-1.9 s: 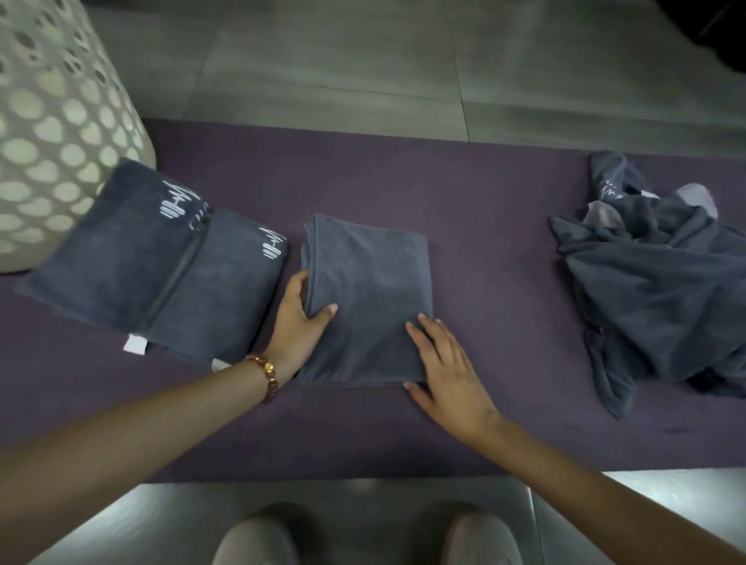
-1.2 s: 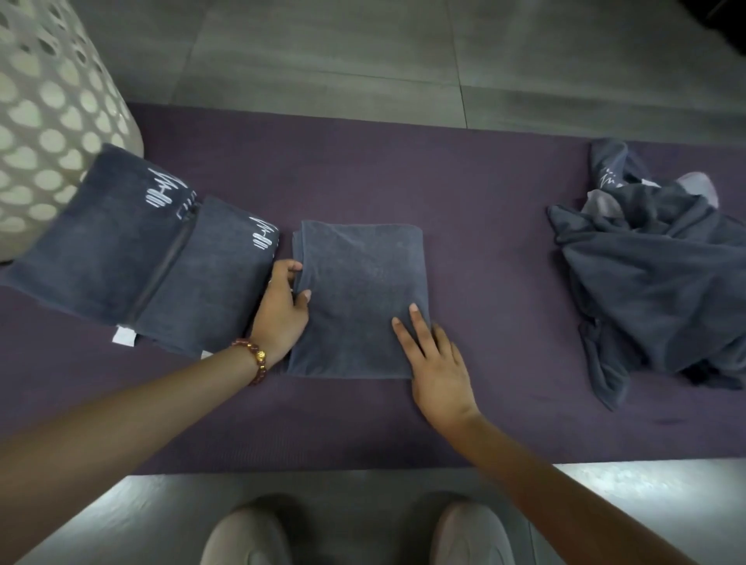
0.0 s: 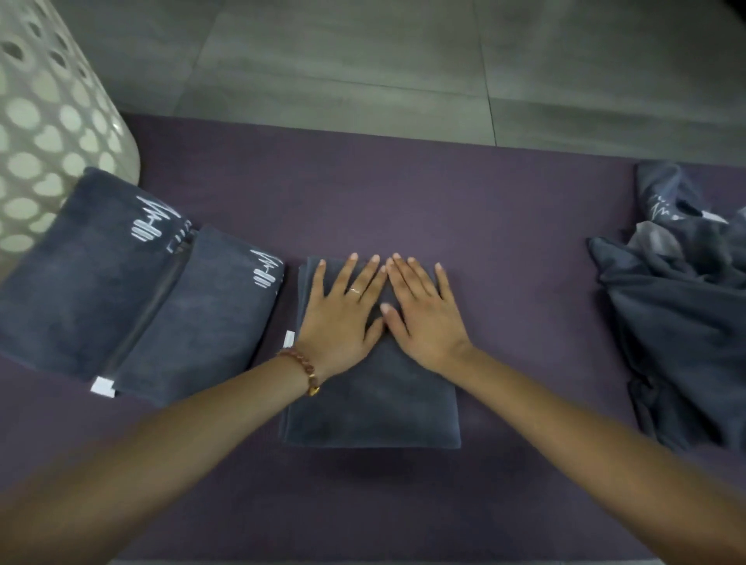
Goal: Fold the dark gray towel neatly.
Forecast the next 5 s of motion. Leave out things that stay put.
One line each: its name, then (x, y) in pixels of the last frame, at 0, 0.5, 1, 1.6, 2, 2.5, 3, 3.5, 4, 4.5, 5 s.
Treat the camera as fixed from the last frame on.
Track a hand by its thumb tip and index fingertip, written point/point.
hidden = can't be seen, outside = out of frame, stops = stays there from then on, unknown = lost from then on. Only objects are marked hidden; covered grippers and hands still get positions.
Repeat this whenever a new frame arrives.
dark gray towel: (373, 354) (373, 354) (373, 354) (374, 346) (375, 348) (379, 413) (381, 412) (391, 359) (378, 363) (383, 350) (392, 345)
left hand: (386, 311)/(378, 265) (355, 360)/(350, 311) (308, 454)/(343, 392) (291, 449)/(347, 386) (293, 418)/(345, 381) (301, 496)/(338, 445) (294, 457)/(355, 422) (327, 340)/(327, 325) (329, 353)/(322, 315) (345, 320)/(334, 322) (402, 346)/(410, 310)
right hand: (387, 300)/(393, 259) (393, 350)/(398, 300) (426, 446)/(419, 399) (450, 446)/(411, 400) (433, 422)/(405, 368) (439, 489)/(411, 434) (467, 445)/(413, 420) (442, 346)/(440, 344) (444, 337)/(442, 319) (443, 314)/(451, 316) (441, 302)/(449, 300)

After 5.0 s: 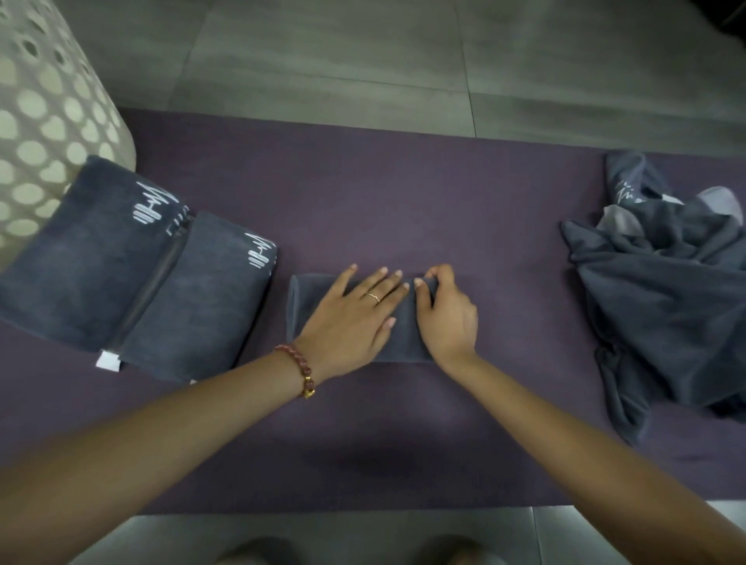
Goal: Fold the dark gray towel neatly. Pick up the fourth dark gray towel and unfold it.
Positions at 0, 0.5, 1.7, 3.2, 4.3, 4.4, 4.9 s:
dark gray towel: (379, 319) (372, 324) (367, 312) (195, 288) (208, 273) stops
dark gray towel: (662, 309) (662, 309) (662, 309) (662, 309) (662, 309) (662, 309) (686, 308)
left hand: (387, 317)/(395, 287) (380, 324)/(379, 288) (315, 320)/(314, 313) (176, 300)/(167, 261) (304, 291)/(307, 233) (373, 300)/(393, 256) (574, 337)/(572, 327)
right hand: (423, 278)/(431, 277) (394, 299)/(391, 276) (403, 269)/(396, 276) (173, 208)/(209, 224) (381, 269)/(369, 242) (473, 290)/(467, 263) (740, 349)/outside

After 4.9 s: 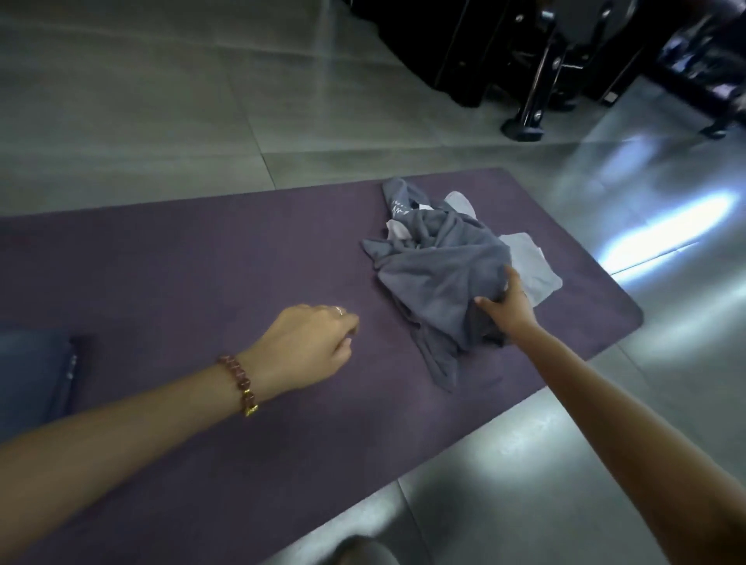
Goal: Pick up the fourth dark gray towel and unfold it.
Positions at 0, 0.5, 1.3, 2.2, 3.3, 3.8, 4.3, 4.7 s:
dark gray towel: (443, 280) hidden (144, 404) outside outside hidden hidden hidden
left hand: (353, 327)/(356, 321) (314, 315)/(303, 291) (157, 301)/(113, 262) (119, 302)/(125, 303) unknown
right hand: (478, 296)/(503, 267) (282, 311)/(261, 284) (316, 338)/(308, 351) (271, 299)/(258, 293) outside unknown

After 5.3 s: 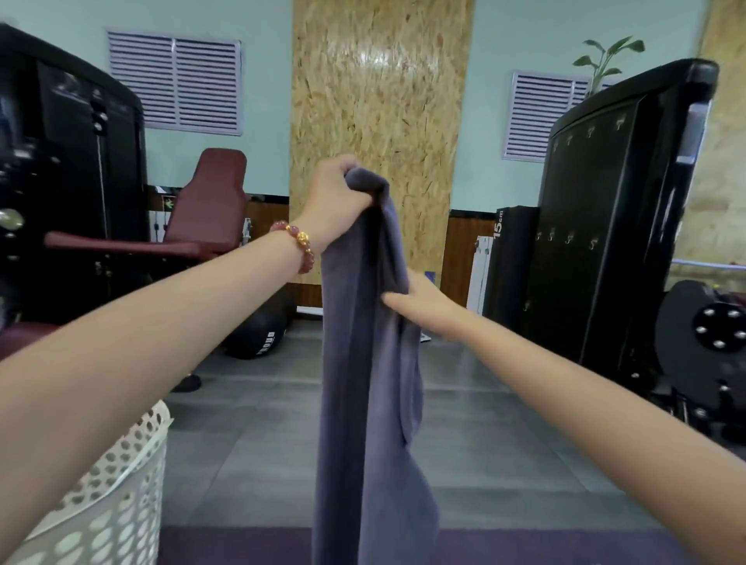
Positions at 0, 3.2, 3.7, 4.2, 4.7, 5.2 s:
dark gray towel: (371, 408) (397, 344) outside outside outside outside
left hand: (364, 197)/(361, 188) (344, 260)/(355, 274) unknown
right hand: (383, 296)/(376, 283) (479, 275)/(483, 292) unknown

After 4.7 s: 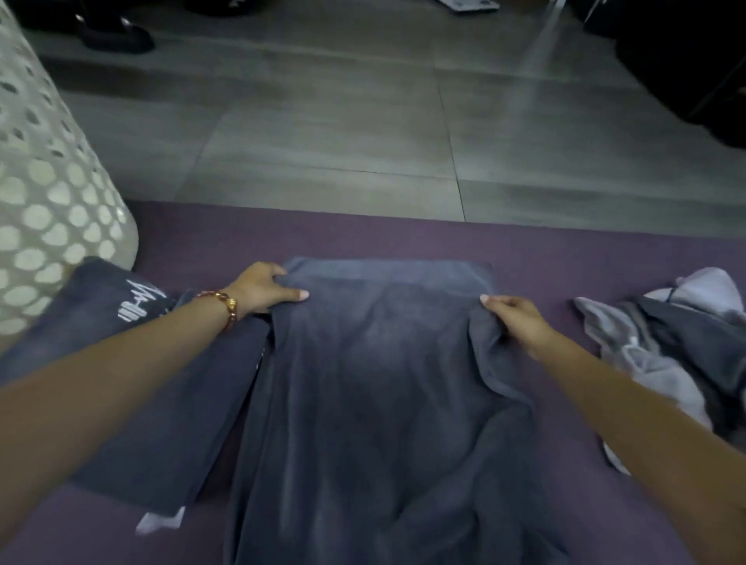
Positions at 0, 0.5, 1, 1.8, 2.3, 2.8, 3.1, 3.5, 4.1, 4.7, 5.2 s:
dark gray towel: (385, 414) (391, 381) (390, 379) (439, 369) hidden hidden hidden outside (558, 442) (431, 373) (429, 376)
left hand: (309, 298)/(291, 293) (294, 264)/(286, 268) (309, 278)/(302, 275) (290, 166)/(282, 163) unknown
right hand: (475, 301)/(476, 312) (486, 266)/(491, 270) (478, 269)/(481, 271) (641, 200)/(646, 191) unknown

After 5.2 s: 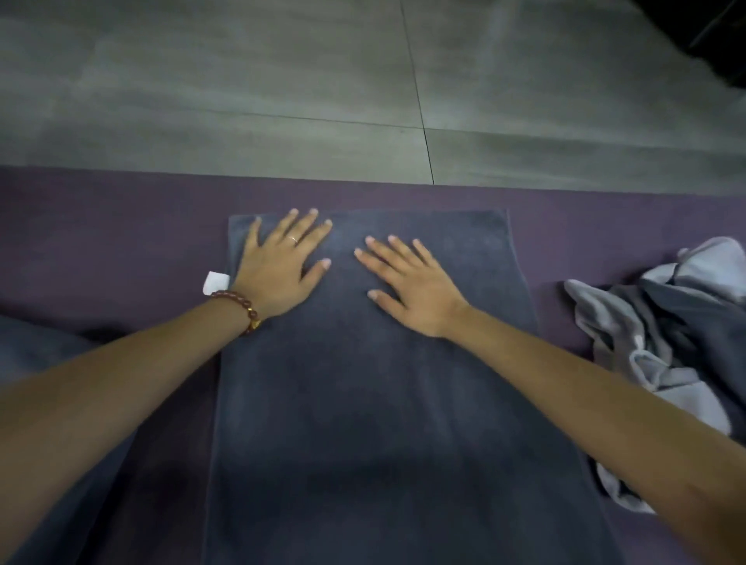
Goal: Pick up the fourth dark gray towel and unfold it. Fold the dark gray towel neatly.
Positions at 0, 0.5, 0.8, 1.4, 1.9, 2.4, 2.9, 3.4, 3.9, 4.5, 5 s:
dark gray towel: (390, 384) (390, 384) (390, 384) (393, 393) (393, 406) (386, 402) stops
left hand: (321, 257)/(320, 224) (337, 369)/(336, 323) (256, 510)/(251, 428) outside outside outside/(355, 536) outside/(289, 539) (317, 456)/(304, 383) (328, 282)/(311, 236) (309, 291)/(284, 253) (249, 560)/(245, 469)
right hand: (377, 289)/(368, 248) (392, 372)/(382, 324) (554, 514)/(555, 453) (595, 551)/outside (599, 559)/(626, 559) outside/(392, 514) outside/(574, 498) (490, 386)/(511, 342) (353, 285)/(343, 247) (481, 301)/(519, 273) (572, 564)/(588, 493)

